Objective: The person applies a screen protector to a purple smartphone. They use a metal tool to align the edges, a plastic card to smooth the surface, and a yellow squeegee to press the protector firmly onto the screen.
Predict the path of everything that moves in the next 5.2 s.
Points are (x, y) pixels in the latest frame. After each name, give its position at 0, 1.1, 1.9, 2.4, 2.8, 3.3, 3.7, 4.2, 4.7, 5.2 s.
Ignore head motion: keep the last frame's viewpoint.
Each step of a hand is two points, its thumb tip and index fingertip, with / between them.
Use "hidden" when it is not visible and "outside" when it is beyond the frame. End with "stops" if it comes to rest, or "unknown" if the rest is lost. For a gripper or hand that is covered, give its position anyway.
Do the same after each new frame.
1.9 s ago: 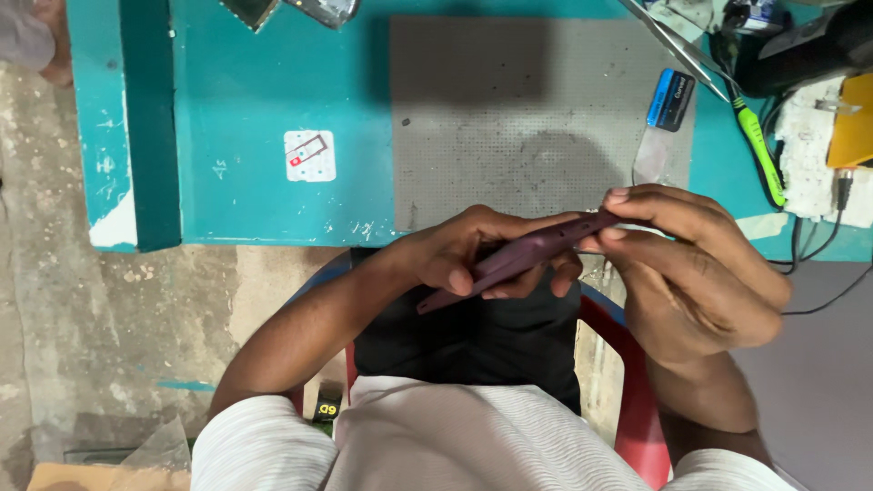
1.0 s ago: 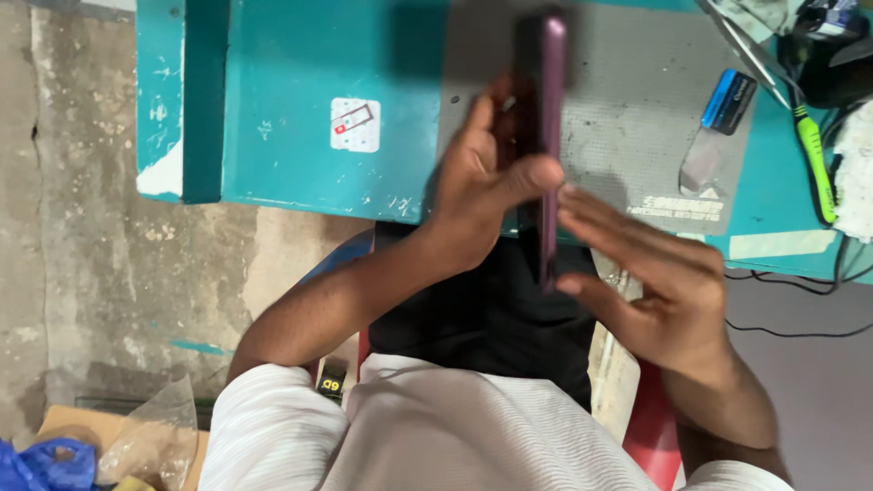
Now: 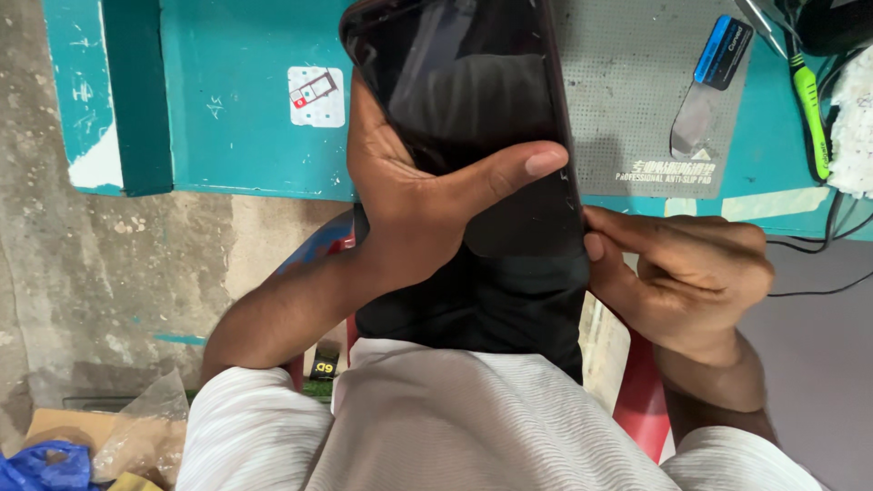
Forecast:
purple smartphone: (475, 116) (487, 121) (500, 130) (487, 188) (496, 250) (496, 264) (524, 291) (542, 315) (582, 326) (567, 268)
left hand: (549, 154)/(448, 31) (549, 157)/(474, 52) (556, 174)/(488, 57) (533, 225)/(486, 138) (534, 275)/(504, 201) (530, 295)/(506, 217) (544, 323)/(521, 247) (541, 353)/(523, 286) (540, 322)/(549, 293) (567, 284)/(578, 277)
right hand: (591, 231)/(603, 199) (574, 241)/(573, 210) (565, 249)/(567, 228) (552, 273)/(547, 260) (549, 288)/(551, 287) (557, 297)/(558, 276) (590, 276)/(600, 260) (611, 301)/(629, 293) (671, 353)/(633, 316) (629, 338)/(644, 296)

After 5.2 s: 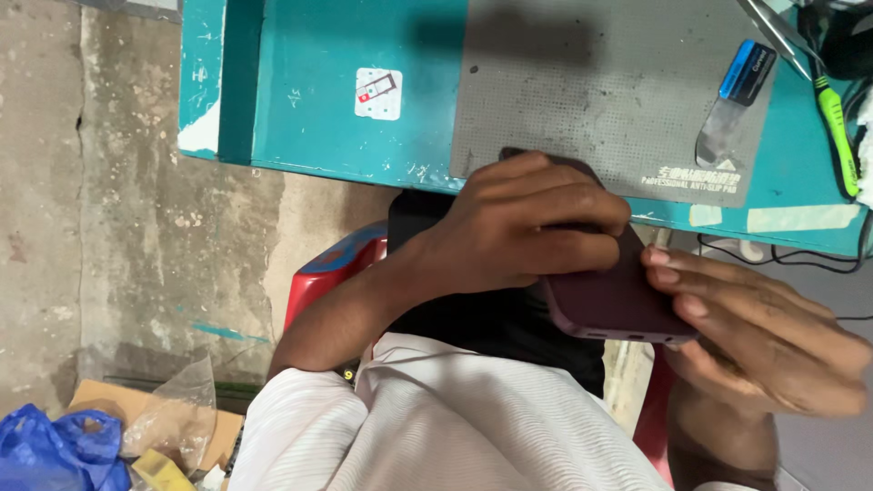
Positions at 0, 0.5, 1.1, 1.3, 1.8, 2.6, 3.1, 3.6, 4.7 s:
purple smartphone: (597, 256) (593, 234) (582, 224) (576, 221) (559, 396) (558, 269) (560, 253) (579, 256) (582, 255)
black and yellow plastic card: hidden hidden hidden hidden hidden hidden (784, 123) (712, 354) (788, 309)
left hand: (597, 267)/(606, 257) (598, 240)/(604, 241) (592, 246)/(597, 241) (585, 253)/(591, 246) (520, 417)/(546, 373) (546, 287)/(585, 266) (545, 277)/(579, 252) (562, 286)/(597, 234) (564, 285)/(602, 231)
right hand: (660, 332)/(676, 290) (663, 323)/(679, 280) (645, 313)/(662, 292) (635, 297)/(658, 290) (628, 373)/(608, 362) (710, 38)/outside (721, 183)/(782, 140) (688, 293)/(695, 274) (717, 252)/(735, 252)

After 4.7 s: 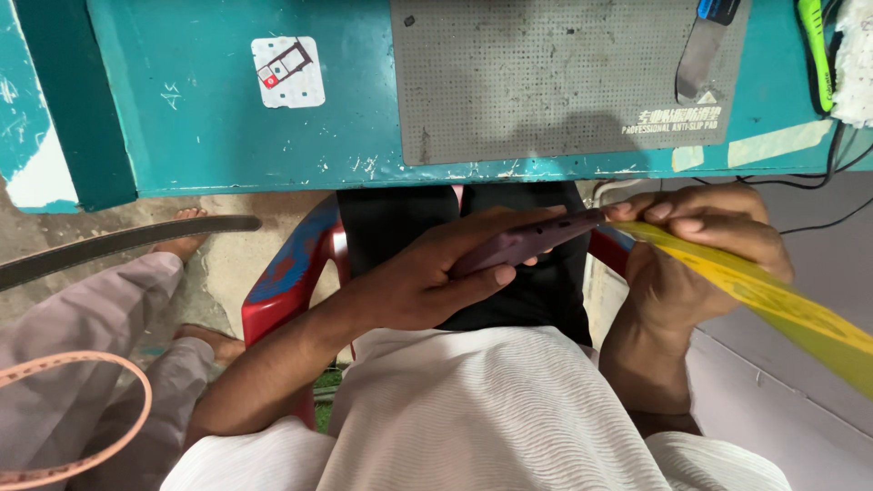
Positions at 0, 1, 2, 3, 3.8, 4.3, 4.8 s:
purple smartphone: (529, 241) (528, 240) (543, 258) (557, 262) (564, 251) (572, 245) (575, 241)
black and yellow plastic card: (757, 300) (724, 290) (565, 109) (551, 66) stops
left hand: (514, 278)/(548, 211) (512, 274)/(547, 211) (515, 242)/(571, 250) (536, 234)/(581, 240) (546, 227)/(583, 237) (555, 229)/(590, 249) (558, 230)/(588, 249)
right hand: (673, 223)/(690, 219) (673, 208)/(686, 221) (626, 108)/(655, 82) (612, 272)/(647, 187) (626, 265)/(657, 177) (631, 260)/(662, 179) (628, 260)/(660, 192)

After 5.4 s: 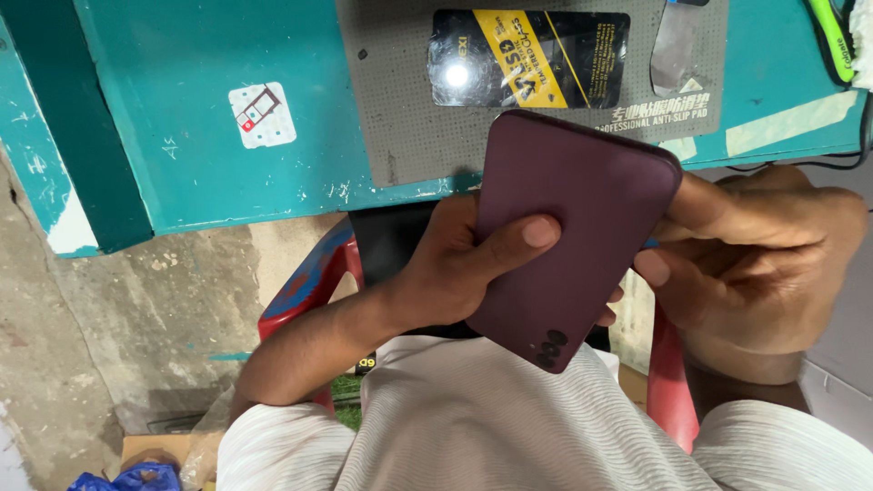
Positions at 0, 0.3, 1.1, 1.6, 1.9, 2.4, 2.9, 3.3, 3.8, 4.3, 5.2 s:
purple smartphone: (570, 239) (567, 236) (469, 151) (469, 164) (464, 172) (487, 211) (487, 219) (484, 217) (486, 214) (484, 216) (480, 210)
small thin metal blade: hidden hidden hidden hidden (625, 248) (600, 250) (601, 256) (604, 255) (601, 249) (595, 245) (588, 235)
left hand: (541, 229)/(584, 240) (542, 225)/(584, 237) (449, 118)/(501, 139) (445, 134)/(513, 153) (481, 190)/(514, 163) (533, 250)/(521, 205) (539, 257)/(528, 217) (536, 257)/(525, 217) (535, 256)/(525, 224) (538, 257)/(526, 216) (532, 246)/(523, 216)
right hand: (636, 248)/(648, 171) (624, 238)/(646, 160) outside (778, 98)/(782, 84) (669, 244)/(674, 226) (632, 267)/(618, 255) (643, 279)/(632, 250) (658, 284)/(636, 247) (656, 278)/(644, 248) (612, 258)/(635, 231) (629, 267)/(625, 224)

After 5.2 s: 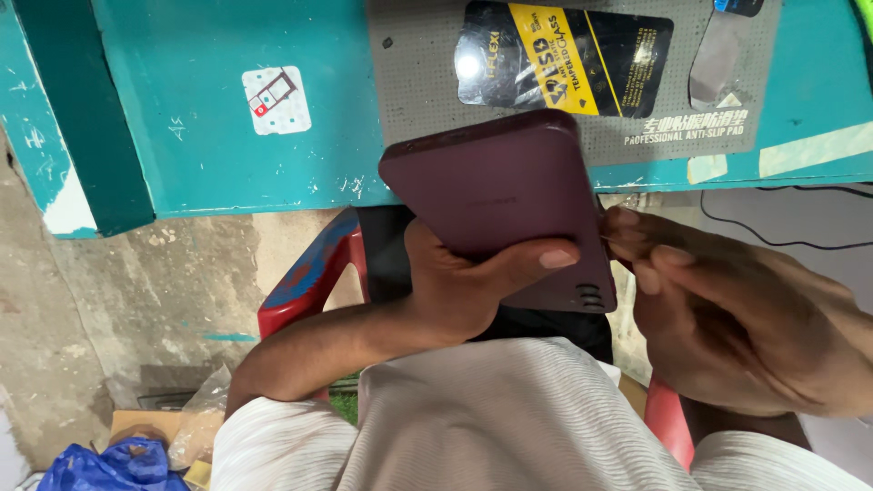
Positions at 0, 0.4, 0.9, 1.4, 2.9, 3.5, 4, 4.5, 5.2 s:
purple smartphone: (507, 211) (508, 217) (515, 223) (513, 224) (522, 229) (522, 232) (522, 230) (513, 223) (516, 242)
small thin metal blade: (621, 245) (623, 245) (642, 251) (639, 250) (623, 265) (597, 272) (649, 267) (651, 273) (656, 298)
left hand: (561, 255)/(553, 220) (565, 256)/(555, 230) (564, 260)/(561, 234) (555, 262)/(556, 233) (552, 263)/(556, 231) (556, 268)/(553, 225) (555, 263)/(551, 228) (551, 256)/(552, 227) (544, 273)/(561, 234)
right hand: (660, 280)/(666, 239) (646, 267)/(658, 239) (647, 255)/(654, 224) (648, 253)/(651, 225) (622, 305)/(624, 263) (612, 315)/(609, 276) (627, 320)/(681, 303) (621, 312)/(681, 315) (643, 332)/(657, 276)

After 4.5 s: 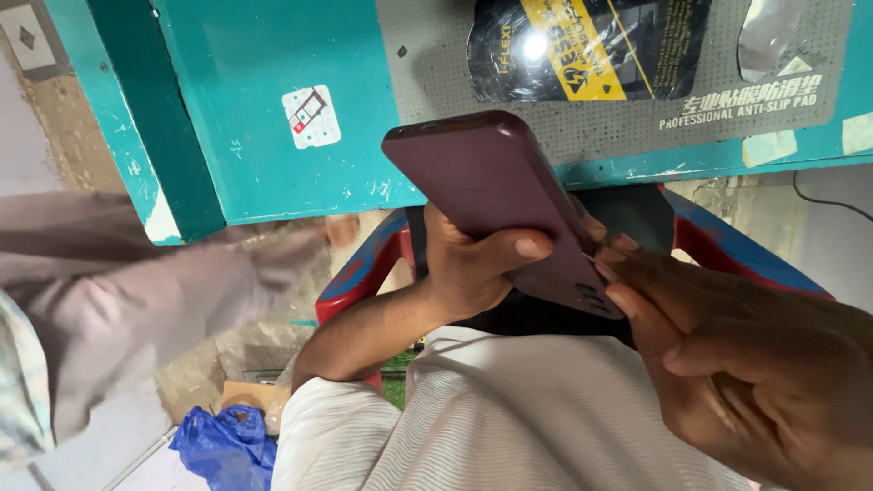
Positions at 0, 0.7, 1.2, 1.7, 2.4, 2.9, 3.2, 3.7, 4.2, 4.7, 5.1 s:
purple smartphone: (505, 214) (501, 234) (501, 240) (501, 258) (467, 209) (422, 222) (446, 244) (472, 250) (493, 254) (516, 264) (582, 326)
small thin metal blade: (600, 266) (623, 293) (765, 107) outside (830, 101) stops
left hand: (541, 247)/(549, 216) (526, 265)/(552, 223) (529, 276)/(548, 231) (532, 297)/(550, 255) (485, 245)/(481, 244) (377, 253)/(411, 172) (431, 245)/(441, 181) (473, 254)/(474, 205) (513, 264)/(508, 225) (537, 298)/(525, 244) (575, 331)/(569, 287)
right hand: (623, 305)/(679, 310) (652, 326)/(666, 266) (788, 130)/(793, 130) (810, 87)/(838, 54) (604, 294)/(588, 211) (546, 299)/(556, 250) (563, 286)/(564, 270) (570, 284)/(578, 268) (575, 279)/(586, 271) (597, 282)/(614, 279) (596, 353)/(620, 299)

